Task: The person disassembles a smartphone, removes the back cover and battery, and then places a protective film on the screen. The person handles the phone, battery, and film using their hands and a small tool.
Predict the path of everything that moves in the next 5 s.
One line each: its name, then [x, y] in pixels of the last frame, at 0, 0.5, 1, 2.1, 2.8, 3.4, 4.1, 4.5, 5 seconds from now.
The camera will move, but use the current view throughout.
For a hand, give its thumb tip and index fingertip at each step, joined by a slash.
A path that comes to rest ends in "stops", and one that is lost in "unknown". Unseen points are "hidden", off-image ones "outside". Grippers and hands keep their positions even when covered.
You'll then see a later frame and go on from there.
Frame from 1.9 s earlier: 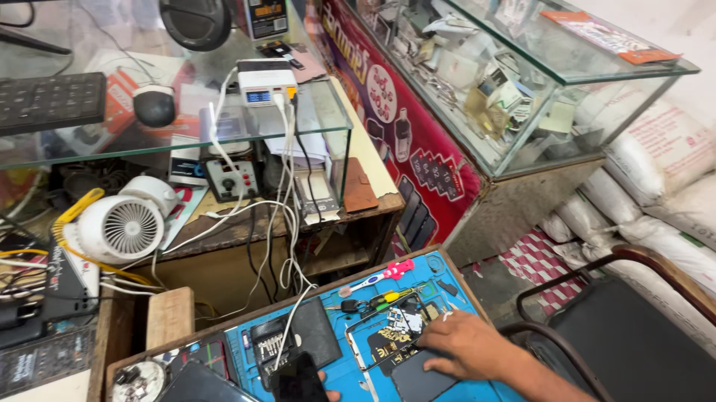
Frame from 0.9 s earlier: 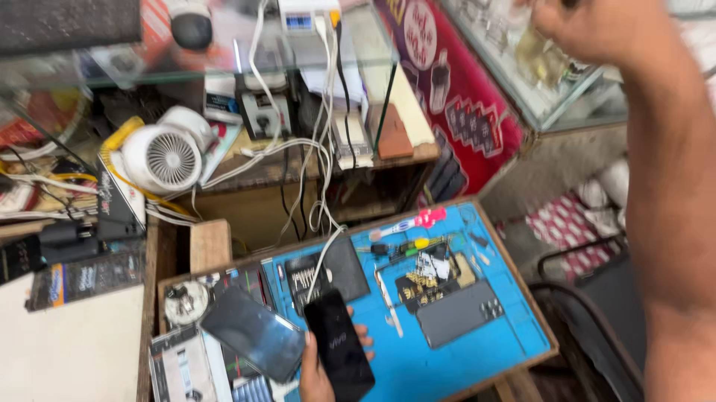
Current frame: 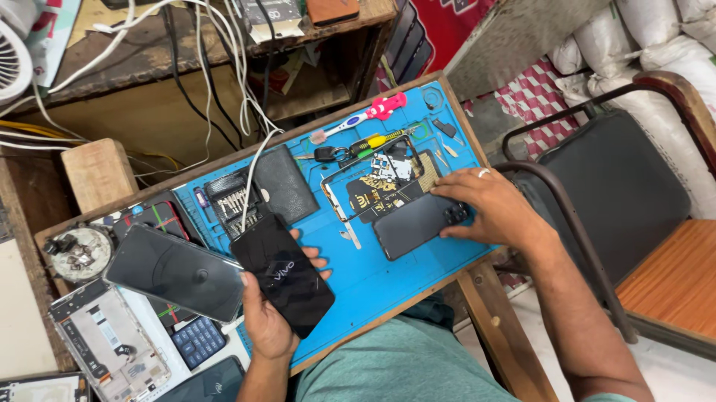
black Vivo smartphone: [282, 275] [286, 274] [289, 272] [291, 262] [284, 262] stops
dark gray phone back cover: [422, 223] [418, 210] [374, 171] stops
left hand: [240, 271]/[293, 234] [241, 269]/[294, 233] [237, 260]/[304, 231] [246, 259]/[302, 228] [223, 270]/[296, 228] stops
right hand: [444, 234]/[433, 191] [450, 198]/[438, 189] [410, 155]/[411, 131] [419, 202]/[436, 182] [317, 354]/[300, 291] [320, 353]/[297, 284] [318, 339]/[302, 273] [322, 348]/[301, 283] [345, 288]/[330, 288]

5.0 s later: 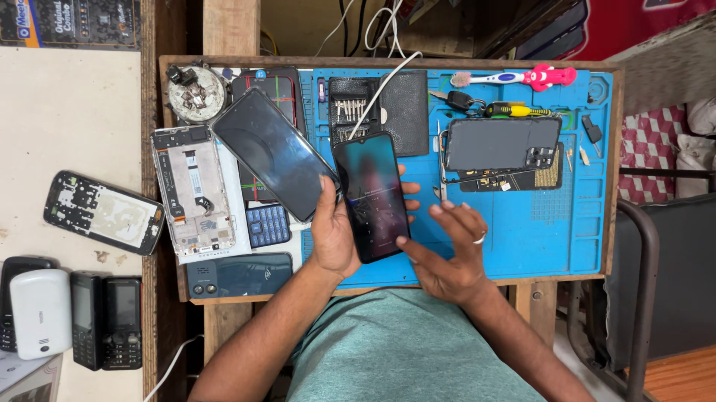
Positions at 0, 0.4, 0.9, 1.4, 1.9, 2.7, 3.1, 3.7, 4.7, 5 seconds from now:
left hand: [318, 175]/[397, 167] [318, 175]/[397, 167] [318, 176]/[398, 167] [315, 176]/[397, 166] [318, 176]/[400, 167] [333, 175]/[404, 169] [331, 173]/[403, 170] [339, 176]/[408, 174] stops
right hand: [411, 246]/[400, 239] [407, 248]/[415, 249] [417, 239]/[408, 233] [406, 252]/[393, 247] [423, 234]/[432, 240] [441, 246]/[428, 253] [445, 240]/[430, 243] [445, 230]/[438, 231] [385, 238]/[412, 154] [391, 263]/[402, 197]

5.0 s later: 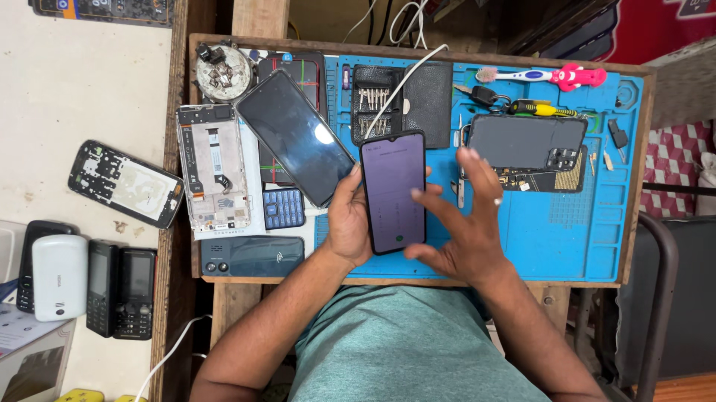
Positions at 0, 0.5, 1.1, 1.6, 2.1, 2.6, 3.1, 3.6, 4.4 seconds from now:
right hand: [401, 253]/[416, 189] [391, 240]/[409, 172] [405, 230]/[430, 165] [389, 257]/[408, 181] [410, 300]/[422, 262] [416, 292]/[427, 255] [414, 283]/[453, 233] [425, 260]/[415, 255] [428, 256]/[419, 252]

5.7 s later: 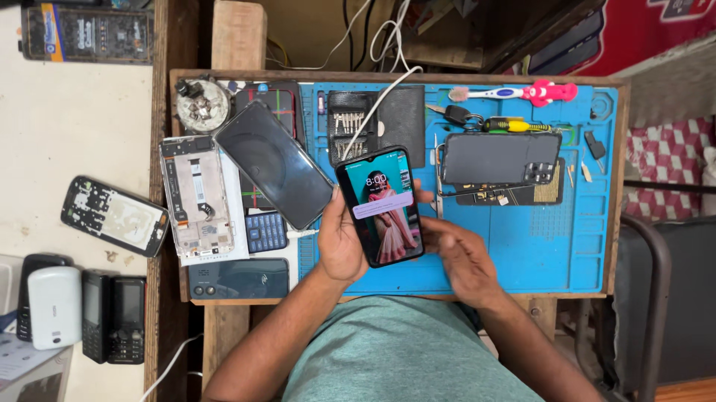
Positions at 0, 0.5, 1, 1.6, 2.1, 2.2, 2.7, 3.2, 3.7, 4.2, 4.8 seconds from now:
black Vivo smartphone: [380, 207] [422, 191] [374, 198] [390, 224] [396, 239] [402, 241] [373, 208] [366, 207] [344, 215] [365, 224] [364, 219]
silver phone battery: hidden hidden [382, 204] [388, 237] [393, 254] [397, 255] [379, 221] [373, 220] [353, 228] [369, 237] [368, 230]
thin metal pry tool: [437, 178] [437, 178] [437, 178] [437, 178] [437, 178] [437, 178] [437, 178] [437, 178] [437, 178] [437, 178] [432, 192]
left hand: [335, 184]/[403, 174] [409, 206]/[413, 166] [386, 212]/[382, 147] [348, 196]/[413, 179] [372, 228]/[424, 223] [378, 233]/[430, 222] [331, 187]/[397, 164] [322, 186]/[390, 163] [295, 209]/[361, 168] [328, 211]/[385, 177] [328, 201]/[382, 173]
right hand: [444, 240]/[418, 218] [458, 229]/[443, 210] [388, 265]/[398, 230] [414, 204]/[419, 195] [417, 227]/[425, 219] [421, 232]/[430, 224] [389, 254]/[409, 216] [385, 262]/[394, 243] [478, 220]/[494, 209] [426, 205]/[439, 192] [437, 216]/[442, 204]

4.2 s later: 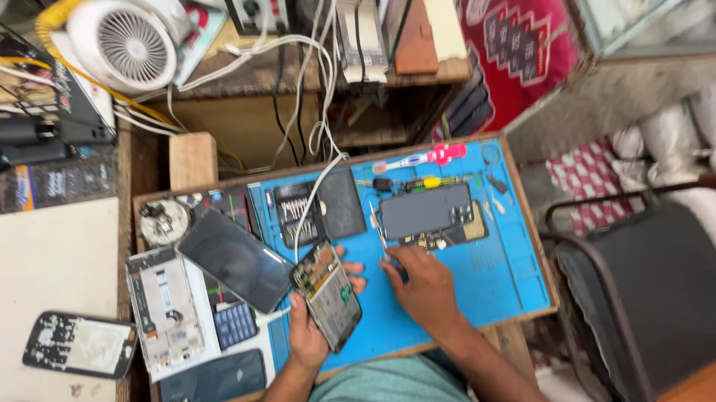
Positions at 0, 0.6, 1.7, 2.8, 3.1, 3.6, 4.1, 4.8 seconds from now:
black Vivo smartphone: [328, 297] [327, 292] [329, 263] [329, 263] [329, 264] [335, 262] [327, 262] [330, 265]
silver phone battery: [333, 308] [333, 302] [338, 272] [336, 273] [335, 273] [339, 272] [333, 272] [336, 277]
thin metal pry tool: [380, 232] [381, 254] [435, 242] [389, 310] [386, 298] [391, 296] [397, 326] [396, 336]
left hand: [289, 293]/[338, 250] [289, 283]/[336, 247] [275, 253]/[340, 215] [279, 247]/[338, 216] [280, 248]/[340, 217] [290, 243]/[347, 216] [271, 255]/[338, 217] [271, 259]/[346, 217]
right hand: [382, 267]/[390, 253] [395, 274]/[396, 262] [434, 259]/[430, 254] [370, 310]/[370, 306] [369, 302]/[371, 298] [375, 301]/[375, 297] [377, 317]/[377, 316] [371, 321]/[372, 323]

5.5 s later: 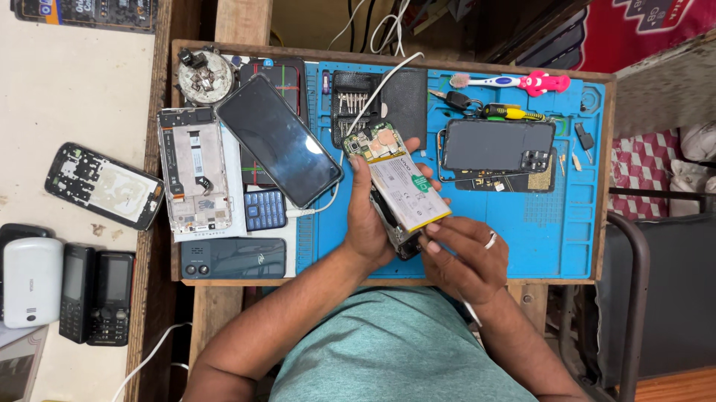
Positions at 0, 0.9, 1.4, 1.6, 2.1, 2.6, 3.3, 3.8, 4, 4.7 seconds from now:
black Vivo smartphone: [386, 190] [375, 186] [376, 187] [376, 186] [383, 188] [384, 193] [389, 196] [395, 199] [391, 195] [371, 182]
silver phone battery: [408, 192] [489, 176] [487, 164] stops
thin metal pry tool: [461, 294] [554, 180] [552, 192] [512, 212] [439, 185] stops
left hand: [348, 158]/[415, 141] [342, 161]/[404, 142] [329, 161]/[409, 144] [316, 160]/[412, 143] [339, 154]/[416, 144] [347, 162]/[402, 152] [351, 165]/[413, 153] [360, 176]/[409, 164] [353, 162]/[406, 154] [324, 144]/[395, 133]
right hand: [421, 231]/[432, 242] [532, 180]/[537, 176] [529, 183]/[536, 180] [479, 217]/[484, 207] [443, 201]/[451, 187] [385, 172]/[387, 162] [384, 179]/[390, 172] [387, 187]/[400, 180] [388, 202]/[395, 192] [411, 256]/[426, 261]

